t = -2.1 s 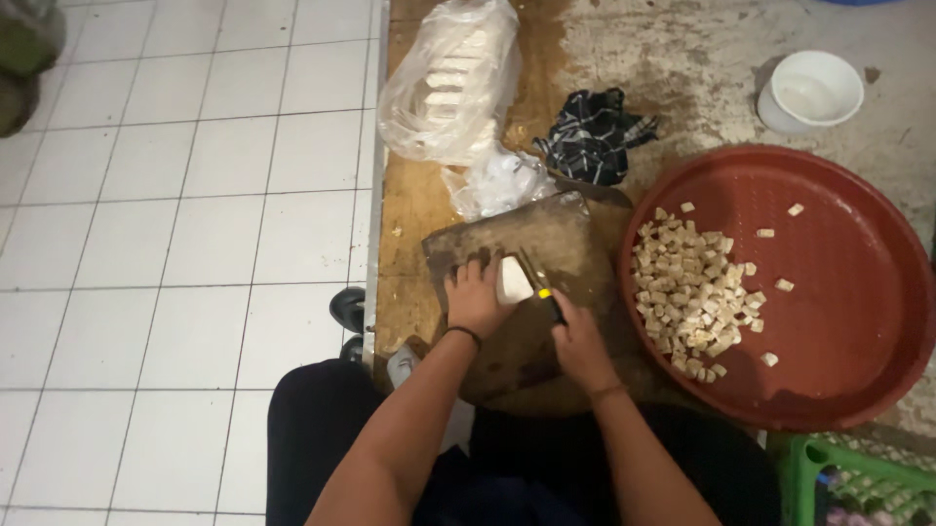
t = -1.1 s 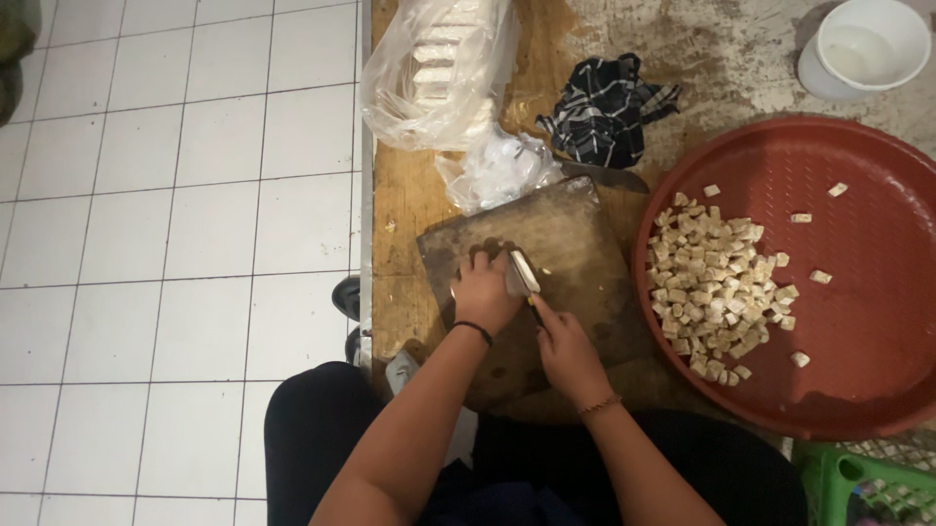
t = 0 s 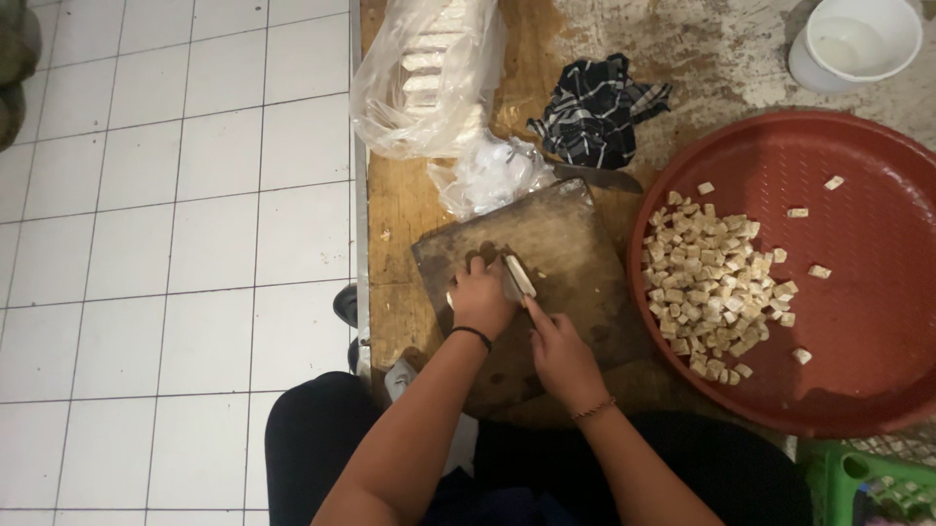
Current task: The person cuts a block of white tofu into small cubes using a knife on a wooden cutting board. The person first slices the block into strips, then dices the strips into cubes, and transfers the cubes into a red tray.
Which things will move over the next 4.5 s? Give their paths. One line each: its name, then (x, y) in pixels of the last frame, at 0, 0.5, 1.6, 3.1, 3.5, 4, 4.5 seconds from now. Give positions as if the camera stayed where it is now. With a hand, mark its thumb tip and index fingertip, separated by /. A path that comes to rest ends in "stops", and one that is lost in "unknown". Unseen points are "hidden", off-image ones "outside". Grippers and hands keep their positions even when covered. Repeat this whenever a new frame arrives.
knife with black and yellow handle: (519, 294) (520, 295) (522, 291) (530, 310) (538, 322) (538, 318) (553, 285)
right hand: (534, 336)/(527, 298) (534, 334)/(529, 298) (534, 327)/(526, 293) (546, 343)/(538, 312) (556, 360)/(548, 327) (558, 356)/(549, 319) (563, 324)/(563, 288)

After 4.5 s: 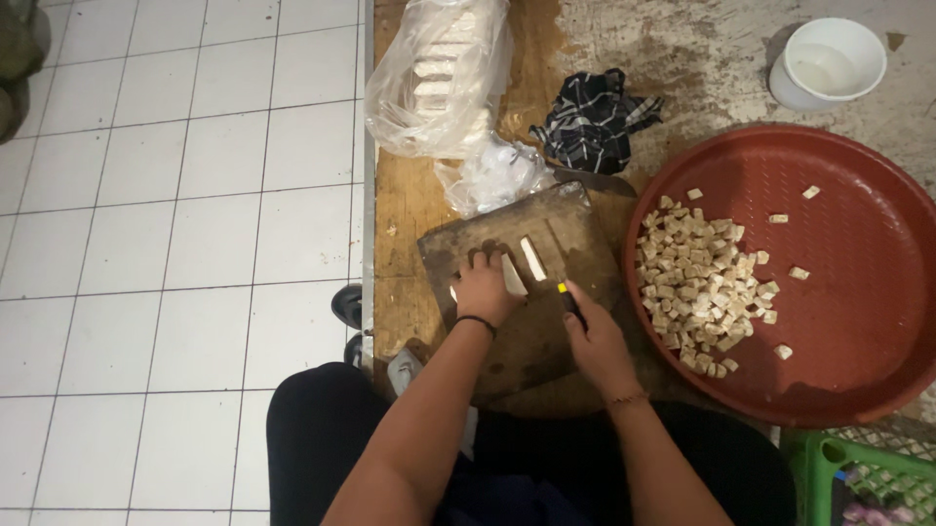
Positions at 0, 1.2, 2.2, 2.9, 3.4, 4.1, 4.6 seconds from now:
knife with black and yellow handle: (560, 281) (521, 293) (518, 289) (526, 304) (539, 326) (540, 318) (539, 311)
right hand: (569, 318)/(570, 284) (538, 333)/(531, 297) (533, 324)/(525, 287) (543, 339)/(536, 304) (558, 365)/(549, 328) (556, 353)/(549, 315) (558, 352)/(550, 313)

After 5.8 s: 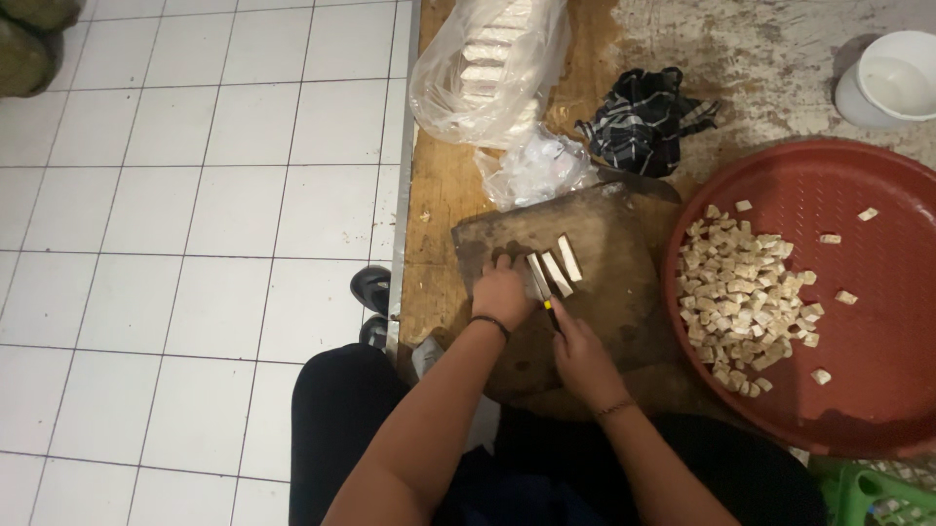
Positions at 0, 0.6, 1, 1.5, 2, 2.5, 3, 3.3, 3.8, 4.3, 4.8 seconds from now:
knife with black and yellow handle: (544, 297) (545, 294) (543, 303) (545, 297) (540, 291) (543, 295) (546, 304) (551, 311) (559, 330) (562, 331) (570, 327)
right hand: (558, 337)/(554, 298) (560, 333)/(556, 294) (560, 349)/(558, 304) (560, 336)/(557, 296) (555, 327)/(551, 287) (558, 331)/(555, 293) (563, 344)/(559, 307) (567, 353)/(564, 315) (580, 370)/(573, 332) (581, 373)/(574, 335) (590, 369)/(583, 329)

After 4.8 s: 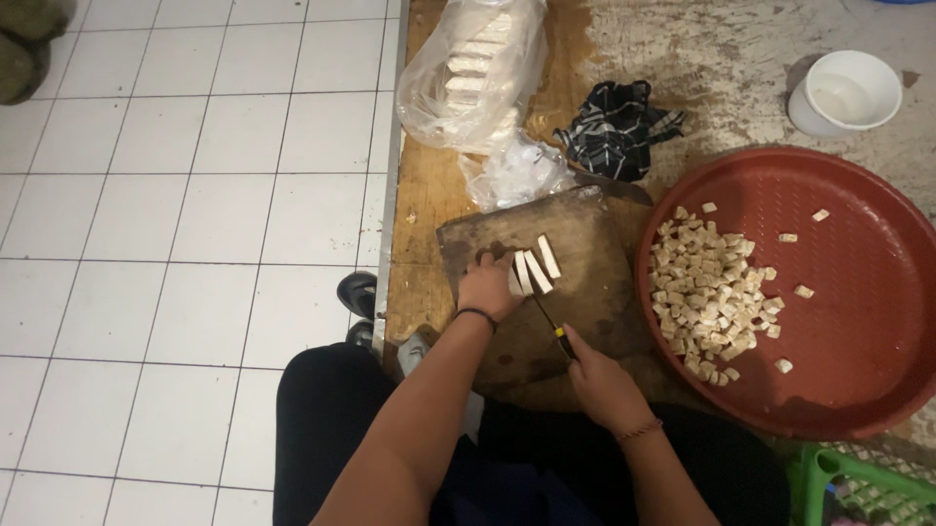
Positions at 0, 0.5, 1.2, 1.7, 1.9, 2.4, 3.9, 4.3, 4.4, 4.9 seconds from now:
knife with black and yellow handle: (554, 323) (558, 320) (549, 319) (555, 298) (527, 297) (522, 299) (516, 293) (515, 294) (519, 298) (523, 309)
left hand: (520, 300)/(509, 253) (520, 299)/(509, 254) (519, 299)/(509, 253) (521, 303)/(499, 249) (517, 303)/(500, 258) (513, 296)/(500, 265) (509, 295)/(497, 271) (505, 289)/(497, 267) (506, 286)/(498, 266) (504, 280)/(499, 267)
right hand: (574, 363)/(566, 325) (582, 360)/(573, 323) (571, 358)/(563, 319) (570, 342)/(568, 300) (541, 339)/(537, 297) (536, 338)/(533, 298) (529, 330)/(522, 292) (533, 329)/(525, 292) (535, 336)/(527, 296) (541, 342)/(533, 309)

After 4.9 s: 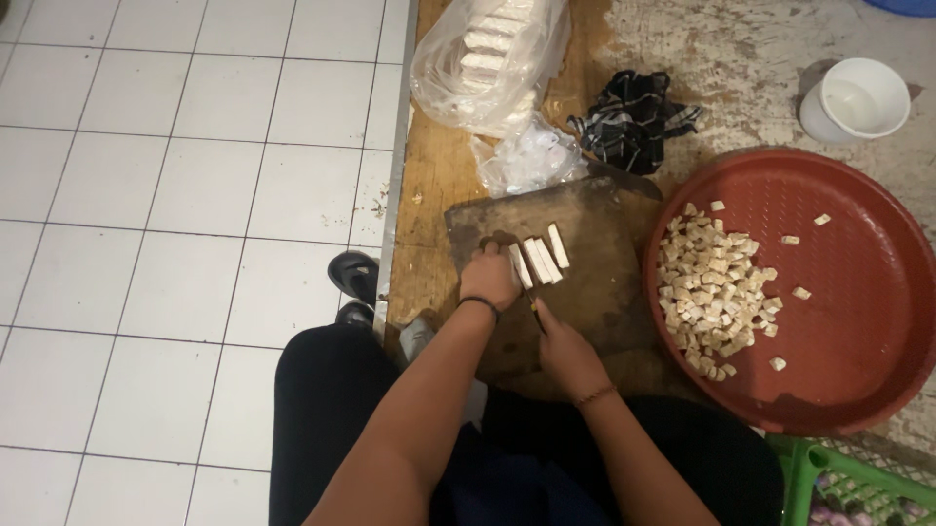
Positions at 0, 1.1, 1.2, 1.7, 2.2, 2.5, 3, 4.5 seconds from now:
knife with black and yellow handle: (529, 300) (556, 307) (566, 303) (546, 296) (566, 275) (561, 275) (527, 285) (516, 281)
left hand: (510, 269)/(505, 256) (514, 290)/(503, 243) (514, 290)/(504, 240) (516, 292)/(506, 246) (512, 295)/(513, 264) (514, 296)/(514, 241) (508, 303)/(494, 249) (501, 280)/(496, 256)
right hand: (546, 333)/(539, 299) (573, 347)/(567, 308) (580, 344)/(576, 303) (562, 333)/(556, 294) (577, 316)/(576, 275) (573, 316)/(571, 276) (543, 328)/(536, 287) (531, 316)/(525, 278)

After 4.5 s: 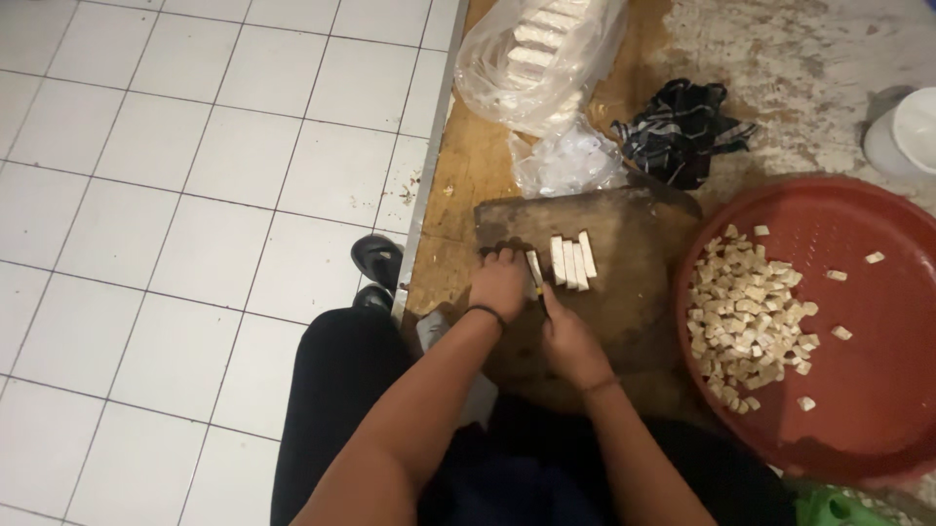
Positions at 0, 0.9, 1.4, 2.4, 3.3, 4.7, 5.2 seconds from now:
knife with black and yellow handle: (537, 285) (545, 304) (557, 327) (547, 303) (538, 299) (543, 305) (555, 336)
left hand: (520, 282)/(518, 258) (524, 276)/(520, 252) (528, 283)/(522, 250) (528, 306)/(511, 247) (526, 298)/(517, 258) (528, 294)/(516, 252) (513, 268)/(500, 234)
right hand: (548, 322)/(546, 283) (560, 341)/(556, 304) (569, 365)/(569, 326) (558, 348)/(558, 305) (550, 340)/(547, 300) (557, 345)/(553, 306) (570, 376)/(568, 336)

